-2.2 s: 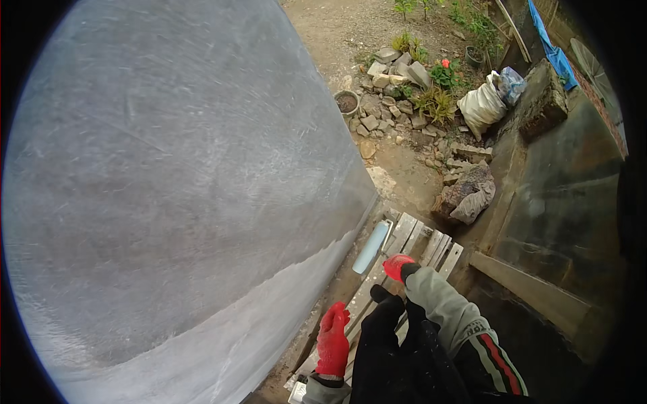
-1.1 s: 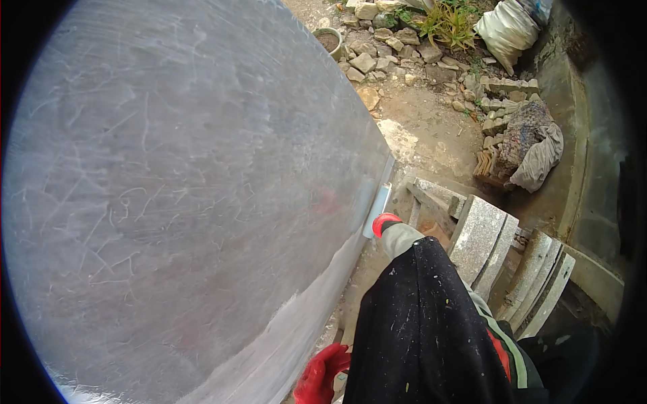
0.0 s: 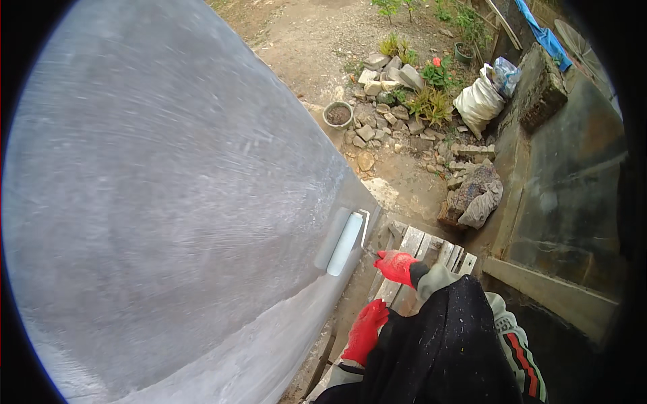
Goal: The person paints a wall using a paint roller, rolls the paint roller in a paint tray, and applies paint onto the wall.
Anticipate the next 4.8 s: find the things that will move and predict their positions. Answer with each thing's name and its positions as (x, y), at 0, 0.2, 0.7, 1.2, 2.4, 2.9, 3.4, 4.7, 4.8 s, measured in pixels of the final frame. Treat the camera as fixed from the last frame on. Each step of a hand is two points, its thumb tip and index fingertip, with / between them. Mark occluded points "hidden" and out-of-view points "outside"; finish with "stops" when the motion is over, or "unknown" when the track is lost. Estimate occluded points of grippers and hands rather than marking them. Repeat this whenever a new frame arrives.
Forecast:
paint roller with light blue sleeve: (346, 243) (329, 252) (225, 301) (54, 320) hidden hidden hidden hidden hidden
left hand: (373, 306)/(378, 301) (377, 305)/(384, 299) (355, 346)/(368, 313) outside/(238, 399) unknown
right hand: (375, 264)/(377, 263) (384, 285)/(382, 275) outside/(402, 365) outside unknown

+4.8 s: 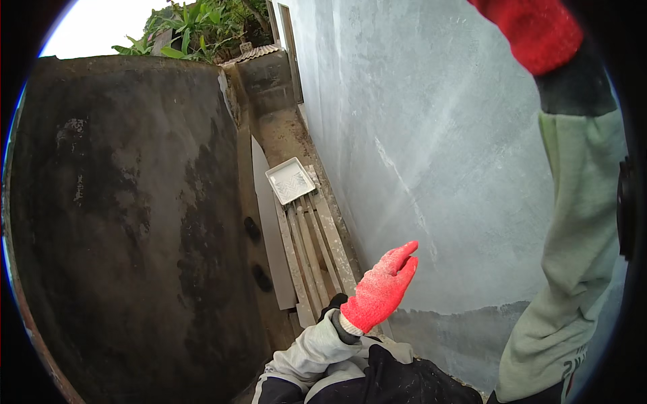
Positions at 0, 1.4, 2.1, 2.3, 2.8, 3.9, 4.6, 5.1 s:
paint roller with light blue sleeve: hidden (325, 229) (304, 186) (313, 183) (316, 164) (290, 178) (300, 176) (299, 160)
left hand: (416, 265)/(414, 247) (365, 260)/(372, 269) (301, 242)/(311, 251) (271, 236)/(280, 242) (254, 190)/(261, 194) (251, 211)/(258, 214) (278, 209)/(281, 210) (278, 206)/(279, 206)
right hand: outside (362, 275)/(358, 273) (345, 238)/(346, 240) (344, 237)/(348, 238) (340, 203)/(343, 207) (303, 193)/(303, 198) (313, 196)/(317, 193) (314, 185)/(317, 178)

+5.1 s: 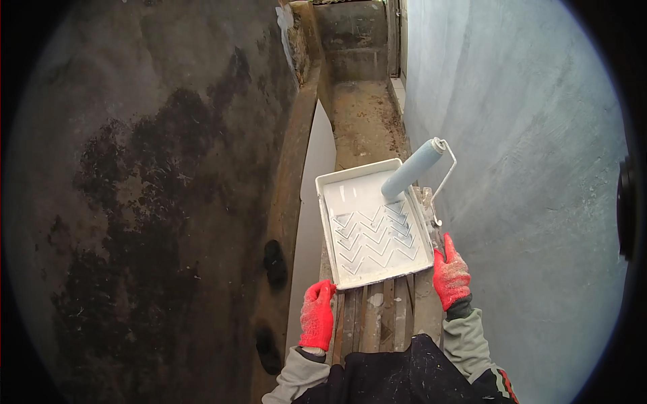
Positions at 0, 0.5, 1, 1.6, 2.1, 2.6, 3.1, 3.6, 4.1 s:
paint roller with light blue sleeve: (412, 169) (409, 164) (400, 166) (364, 181) (364, 200) (362, 201) (360, 195) (358, 185) (356, 182)
right hand: (438, 252)/(448, 234) (429, 243)/(441, 225) (411, 241)/(423, 224) (386, 254)/(393, 238) (391, 269)/(393, 257) (388, 262)/(384, 268) (381, 254)/(378, 261) (378, 238)/(375, 246) (379, 234)/(376, 243)

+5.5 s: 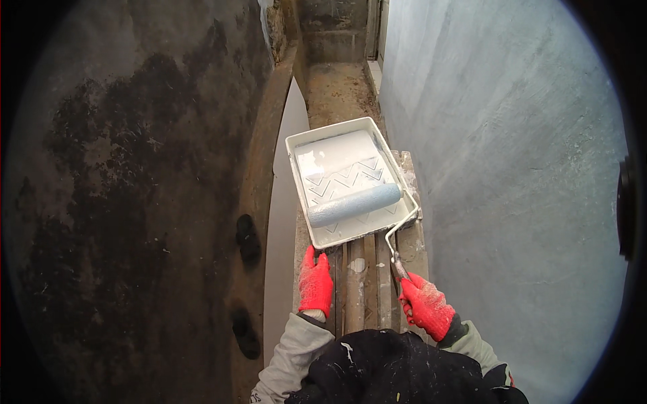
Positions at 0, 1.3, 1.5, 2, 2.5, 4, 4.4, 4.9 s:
paint roller with light blue sleeve: (355, 205) (344, 175) (357, 203) (356, 209) (338, 161) (341, 102) (337, 112) (323, 111)
left hand: (323, 257)/(315, 247) (329, 248)/(317, 230) (330, 247)/(318, 229) (331, 248)/(315, 231) (323, 248)/(305, 231) (378, 192)/(375, 199) (372, 199)/(371, 207) (371, 189)/(372, 205)
right hand: (404, 282)/(397, 285) (393, 257)/(389, 244) (412, 281)/(405, 262) (409, 281)/(405, 256) (373, 234)/(368, 218) (365, 222)/(363, 221) (356, 227)/(355, 230) (358, 227)/(359, 223)

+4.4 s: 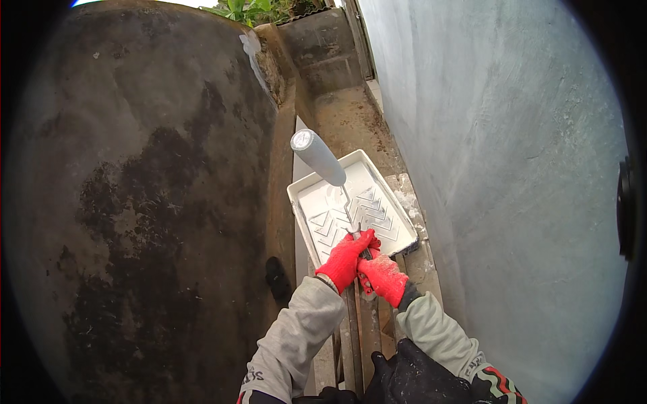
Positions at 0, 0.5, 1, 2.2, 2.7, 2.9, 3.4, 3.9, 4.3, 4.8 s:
paint roller with light blue sleeve: (319, 158) (306, 160) (305, 159) (312, 171) (310, 180) (311, 180) (311, 181) (310, 177) (314, 161) (312, 143)
left hand: (367, 232)/(370, 239) (363, 224)/(369, 237) (364, 217)/(373, 241) (365, 224)/(373, 246) (363, 227)/(373, 249) (365, 228)/(373, 250) (365, 228)/(372, 249) (364, 225)/(373, 245) (371, 217)/(378, 239) (384, 206)/(402, 223)
right hand: (355, 261)/(356, 263) (356, 261)/(360, 256) (363, 262)/(367, 250) (365, 266)/(368, 255) (365, 268)/(367, 256) (365, 270)/(368, 255) (366, 269)/(369, 255) (367, 268)/(370, 254) (370, 262)/(373, 258) (376, 248)/(383, 237)

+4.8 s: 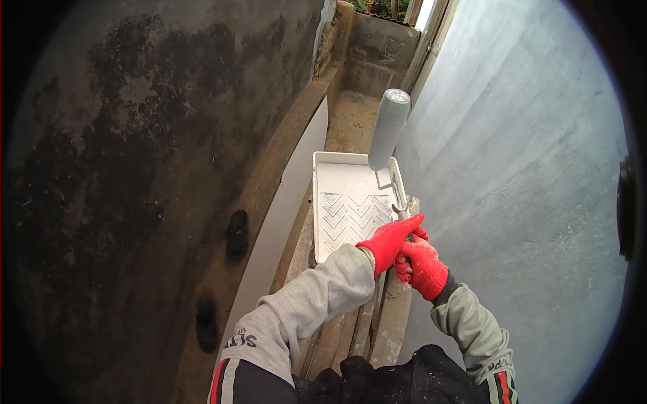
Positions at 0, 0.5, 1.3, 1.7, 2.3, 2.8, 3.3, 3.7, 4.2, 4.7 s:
paint roller with light blue sleeve: (388, 129) (370, 126) (382, 129) (375, 127) (364, 127) (361, 126) (359, 128) stops
left hand: (418, 217)/(422, 238) (417, 199)/(424, 215) (418, 201)/(422, 221) (418, 202)/(426, 227) (415, 201)/(422, 228) stops
right hand: (397, 249)/(405, 242) (403, 229)/(411, 229) (406, 228)/(409, 231) (403, 237)/(407, 240) (397, 237)/(404, 223) (396, 237)/(399, 225) (397, 237)/(400, 224) (396, 238)/(398, 226) stops

